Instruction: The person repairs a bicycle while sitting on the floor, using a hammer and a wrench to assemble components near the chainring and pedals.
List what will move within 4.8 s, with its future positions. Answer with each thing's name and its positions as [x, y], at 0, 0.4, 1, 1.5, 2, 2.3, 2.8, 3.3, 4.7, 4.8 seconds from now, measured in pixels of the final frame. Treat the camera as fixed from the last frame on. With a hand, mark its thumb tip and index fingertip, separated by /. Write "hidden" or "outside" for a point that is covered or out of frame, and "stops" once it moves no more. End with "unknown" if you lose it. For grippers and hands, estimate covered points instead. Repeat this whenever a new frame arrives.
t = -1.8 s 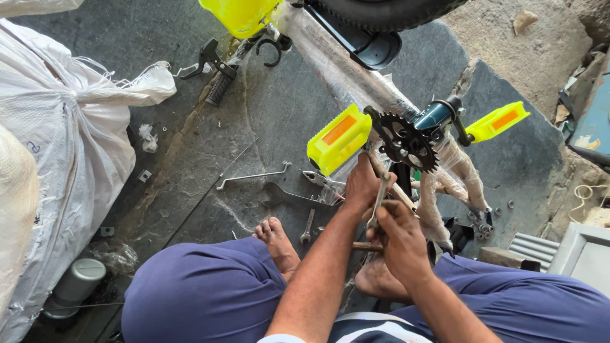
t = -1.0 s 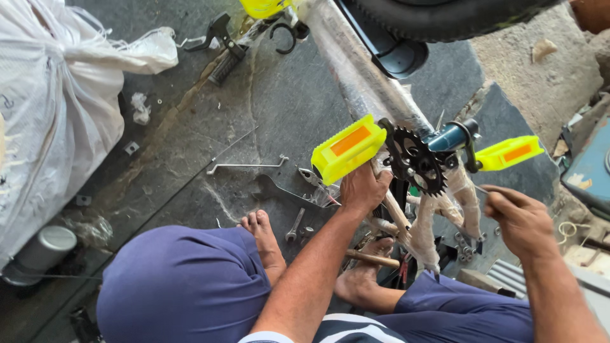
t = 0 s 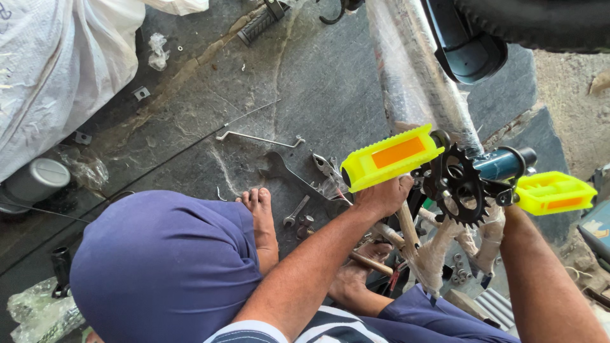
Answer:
left hand: [410, 177]/[403, 162] [408, 176]/[402, 167] [429, 180]/[426, 166] [416, 194]/[418, 172] [423, 199]/[416, 168] [413, 183]/[416, 168] [408, 184]/[396, 145] [426, 197]/[407, 174] [436, 189]/[434, 169] [431, 188]/[429, 166]
right hand: [437, 193]/[432, 182] [437, 194]/[432, 182] [430, 190]/[425, 179] [431, 191]/[425, 178] [433, 192]/[428, 180] [435, 194]/[431, 182] [440, 193]/[436, 181] [439, 189]/[435, 177] [441, 182]/[437, 169] [441, 181]/[438, 168]

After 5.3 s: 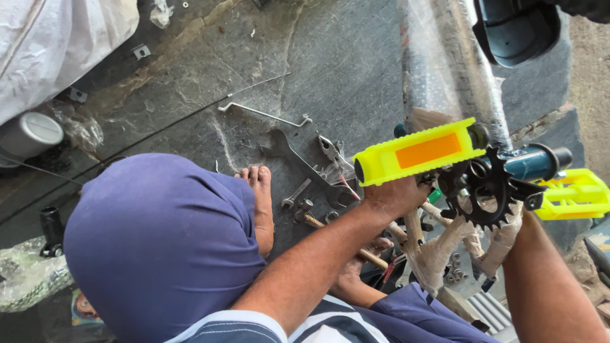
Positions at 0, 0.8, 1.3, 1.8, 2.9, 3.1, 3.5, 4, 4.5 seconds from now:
left hand: [431, 184]/[420, 153] [427, 180]/[423, 157] [431, 175]/[434, 161] [426, 178]/[412, 160] [425, 183]/[401, 159] [422, 177]/[401, 159] [418, 173]/[397, 155] [415, 171]/[400, 158] [422, 170]/[401, 147]
right hand: [454, 179]/[451, 166] [460, 177]/[457, 164] [463, 176]/[460, 161] [467, 174]/[465, 160] [472, 173]/[470, 157] [473, 173]/[472, 158] [481, 175]/[480, 159] [488, 177]/[487, 160] [532, 193]/[545, 173]

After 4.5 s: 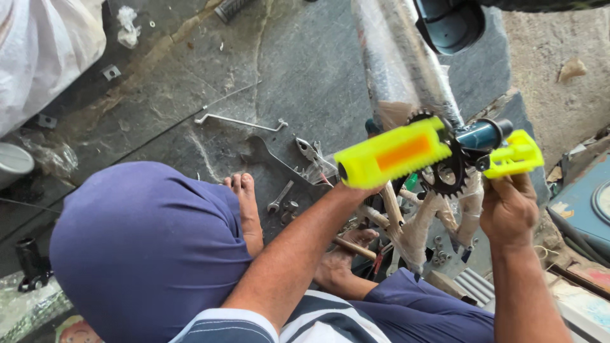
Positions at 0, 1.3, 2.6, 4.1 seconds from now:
black bicycle crankset with yellow pedals: [446, 155] [438, 166] stops
left hand: [399, 159]/[378, 141] [400, 177]/[371, 136] [397, 174]/[374, 137] [395, 175]/[373, 142]
right hand: [500, 171]/[509, 151] [452, 140]/[449, 128] [468, 158]/[463, 151] [456, 150]/[456, 142]

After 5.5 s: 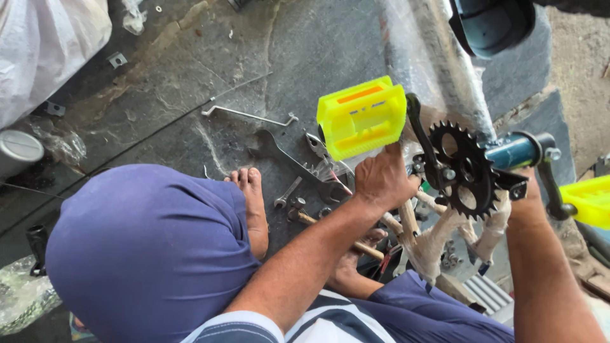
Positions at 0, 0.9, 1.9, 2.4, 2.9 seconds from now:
right hand: [495, 165]/[490, 150] [500, 151]/[492, 144] [500, 149]/[488, 145] [483, 149]/[483, 137] [474, 147]/[474, 126]

